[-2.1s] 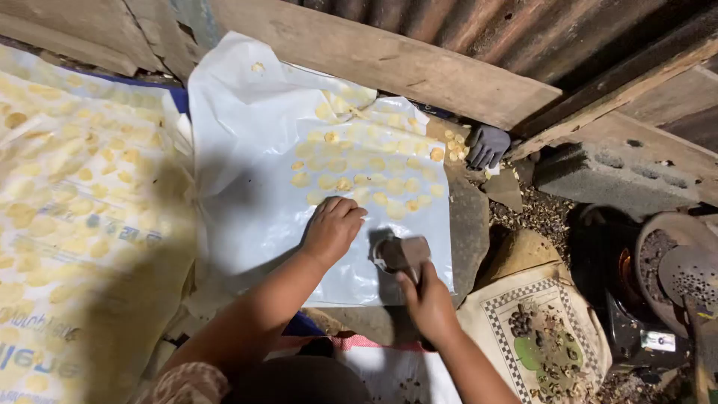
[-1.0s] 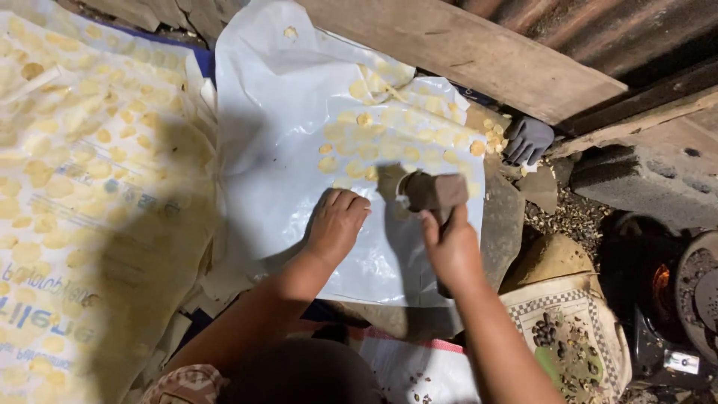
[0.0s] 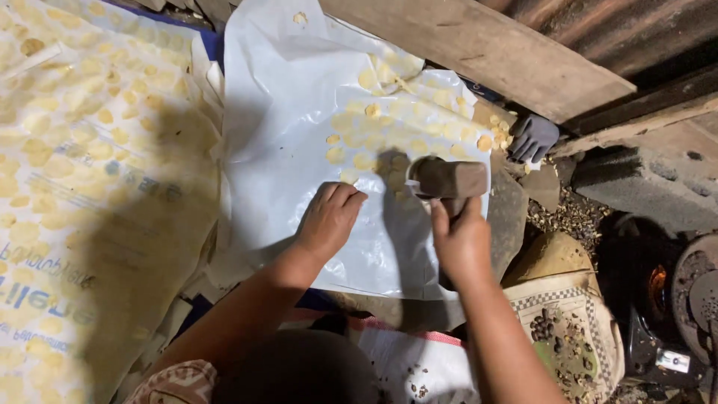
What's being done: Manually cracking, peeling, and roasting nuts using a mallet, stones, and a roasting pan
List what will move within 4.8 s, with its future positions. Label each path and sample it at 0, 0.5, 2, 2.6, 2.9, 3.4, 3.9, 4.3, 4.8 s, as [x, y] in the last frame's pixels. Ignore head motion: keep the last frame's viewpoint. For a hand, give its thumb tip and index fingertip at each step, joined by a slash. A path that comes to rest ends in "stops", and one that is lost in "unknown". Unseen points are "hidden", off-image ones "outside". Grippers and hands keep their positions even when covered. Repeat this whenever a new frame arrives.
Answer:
mallet with brown handle: [451, 185] [409, 204] [460, 171] [416, 167] [349, 204] [351, 196] [440, 267] stops
left hand: [358, 204]/[363, 197] [349, 201]/[355, 192] [361, 203]/[350, 199] [336, 203]/[329, 199] [306, 194]/[306, 194] [310, 198]/[308, 188] [249, 143]/[278, 160] [256, 179]/[264, 172] [247, 190]/[252, 175]
right hand: [432, 204]/[457, 209] [400, 223]/[420, 223] [434, 209]/[435, 192] [402, 196]/[414, 212] [344, 226]/[364, 222] [350, 221]/[372, 216] [427, 291]/[449, 288] [429, 288]/[451, 296] [433, 290]/[455, 284]

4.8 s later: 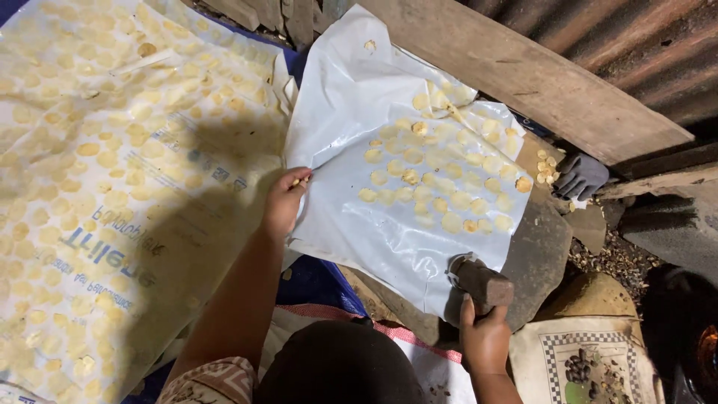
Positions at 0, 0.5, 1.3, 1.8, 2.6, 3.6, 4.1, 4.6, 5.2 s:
mallet with brown handle: [482, 285] [482, 286] [595, 273] [578, 254] [584, 254] [538, 280] [492, 245] [485, 236] [484, 260]
left hand: [304, 186]/[310, 174] [289, 151]/[300, 149] [484, 239]/[487, 238] [473, 249]/[471, 245] [454, 253]/[456, 248] [431, 253]/[429, 249] [385, 205]/[396, 213] [406, 229]/[409, 224] [412, 246]/[412, 242]
right hand: [468, 305]/[491, 303] [466, 307]/[487, 307] [564, 289]/[550, 304] [542, 269]/[561, 272] [555, 278]/[568, 270] [504, 293]/[514, 293] [477, 263]/[496, 270] [470, 255]/[492, 261] [466, 277]/[473, 271]

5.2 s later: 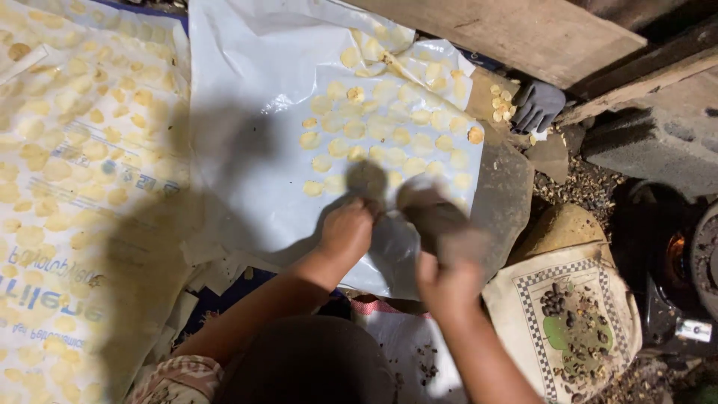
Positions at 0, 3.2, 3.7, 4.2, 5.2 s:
mallet with brown handle: [440, 224] [410, 224] stops
handful of roasted nuts: hidden outside outside outside [565, 323]
right hand: [426, 244]/[433, 236] outside outside outside outside

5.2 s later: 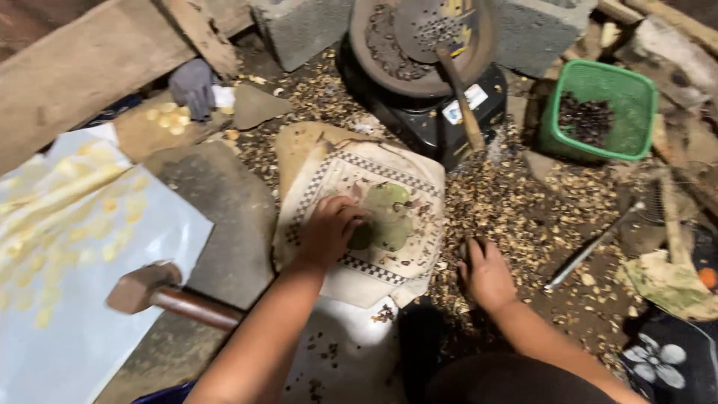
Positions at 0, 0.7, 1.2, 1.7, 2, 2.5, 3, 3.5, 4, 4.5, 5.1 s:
round grey stone: [473, 251] [435, 224] [373, 222] [371, 224] [357, 218] [364, 227] [353, 214] [355, 223] [360, 219] [350, 212] [333, 212]
handful of roasted nuts: [357, 224] [349, 226] [351, 227] [347, 233] [341, 228] [354, 232] [345, 225] [342, 223] [352, 229] [344, 231] [336, 230]
left hand: [364, 221]/[363, 212] [358, 224]/[353, 214] [359, 227]/[355, 214] [343, 226]/[341, 214] [343, 224]/[342, 215] [351, 223]/[345, 217] [338, 225]/[344, 213] [336, 224]/[334, 212] [348, 227]/[344, 218] [329, 227]/[331, 217] [337, 226]/[322, 210]
right hand: [457, 267]/[469, 239] [427, 232]/[441, 203] [378, 236]/[378, 206] [380, 238]/[378, 209] [365, 230]/[368, 200] [368, 243]/[360, 216] [364, 226]/[364, 197] [362, 239]/[354, 214] [374, 232]/[370, 209] [360, 223]/[363, 198] [348, 225]/[347, 196]

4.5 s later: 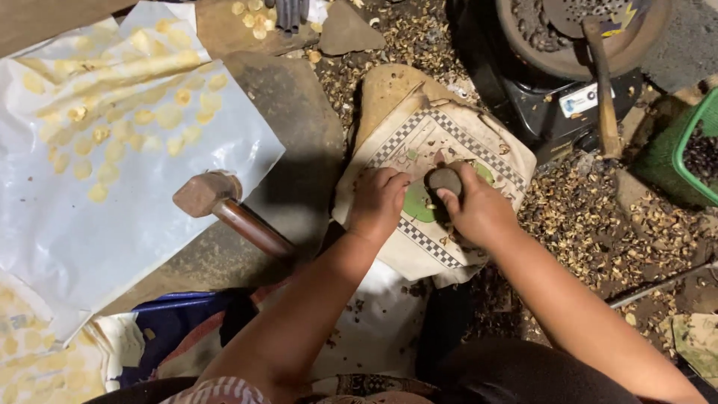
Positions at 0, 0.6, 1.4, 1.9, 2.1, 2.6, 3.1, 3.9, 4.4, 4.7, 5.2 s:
round grey stone: [444, 182] [435, 176] [442, 175] [426, 164] [430, 162] [428, 169] [426, 157] [468, 169] [460, 170] [456, 176] [484, 168]
handful of roasted nuts: [420, 198] [414, 194] [415, 192] [407, 193] [405, 194] [405, 194] [400, 194] [433, 197] [433, 197] [433, 197] [426, 189]
left hand: [405, 188]/[411, 179] [415, 191]/[405, 169] [413, 178]/[418, 166] [397, 173]/[402, 164] [396, 175]/[400, 166] [386, 166]/[398, 158] [385, 177]/[391, 175] [425, 176]/[427, 148] [388, 178]/[393, 167] [392, 172]/[403, 160] [404, 169]/[406, 164]
right hand: [442, 195]/[451, 169] [436, 194]/[442, 163] [437, 184]/[449, 159] [426, 182]/[434, 154] [429, 175]/[438, 143] [430, 187]/[434, 156] [423, 171]/[432, 146] [468, 185]/[479, 157] [459, 184]/[471, 162] [454, 199]/[461, 165] [438, 188]/[436, 181]

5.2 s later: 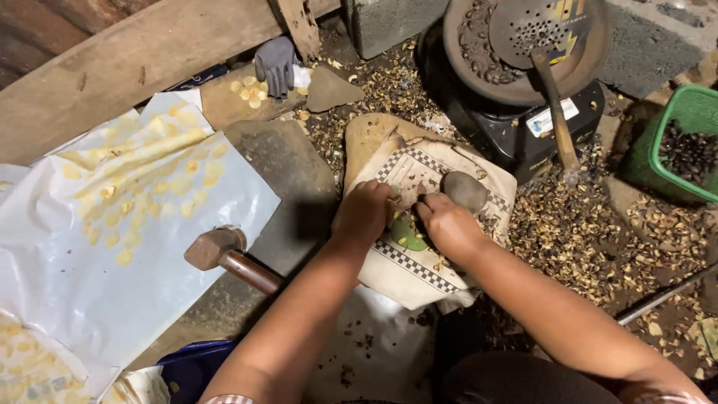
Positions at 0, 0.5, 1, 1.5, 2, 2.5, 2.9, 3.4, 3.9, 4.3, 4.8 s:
mallet with brown handle: [230, 259] [230, 259] [230, 259] [230, 259] [230, 259] [230, 259] [230, 259] [216, 248] [230, 154] [234, 163] [235, 162]
handful of roasted nuts: [406, 219] [410, 236] [409, 229] [405, 222] [411, 242] [404, 250] [404, 253] [76, 273] hidden hidden hidden
left hand: [388, 202]/[390, 198] [389, 217]/[393, 215] [393, 218]/[392, 215] [394, 214]/[400, 209] [402, 246]/[409, 242] [404, 233]/[408, 234] [424, 222]/[442, 221] [92, 227]/[120, 220] [236, 182]/[236, 171] [183, 205]/[171, 196] [171, 223]/[164, 216]
right hand: [423, 216]/[421, 210] [443, 264]/[443, 258] [423, 243]/[424, 234] [417, 221]/[412, 216] [446, 258]/[448, 252] [434, 257]/[434, 249] [472, 260]/[467, 239] [208, 271]/[233, 247] [212, 187]/[246, 180] [228, 188]/[257, 177] [229, 186]/[258, 166]

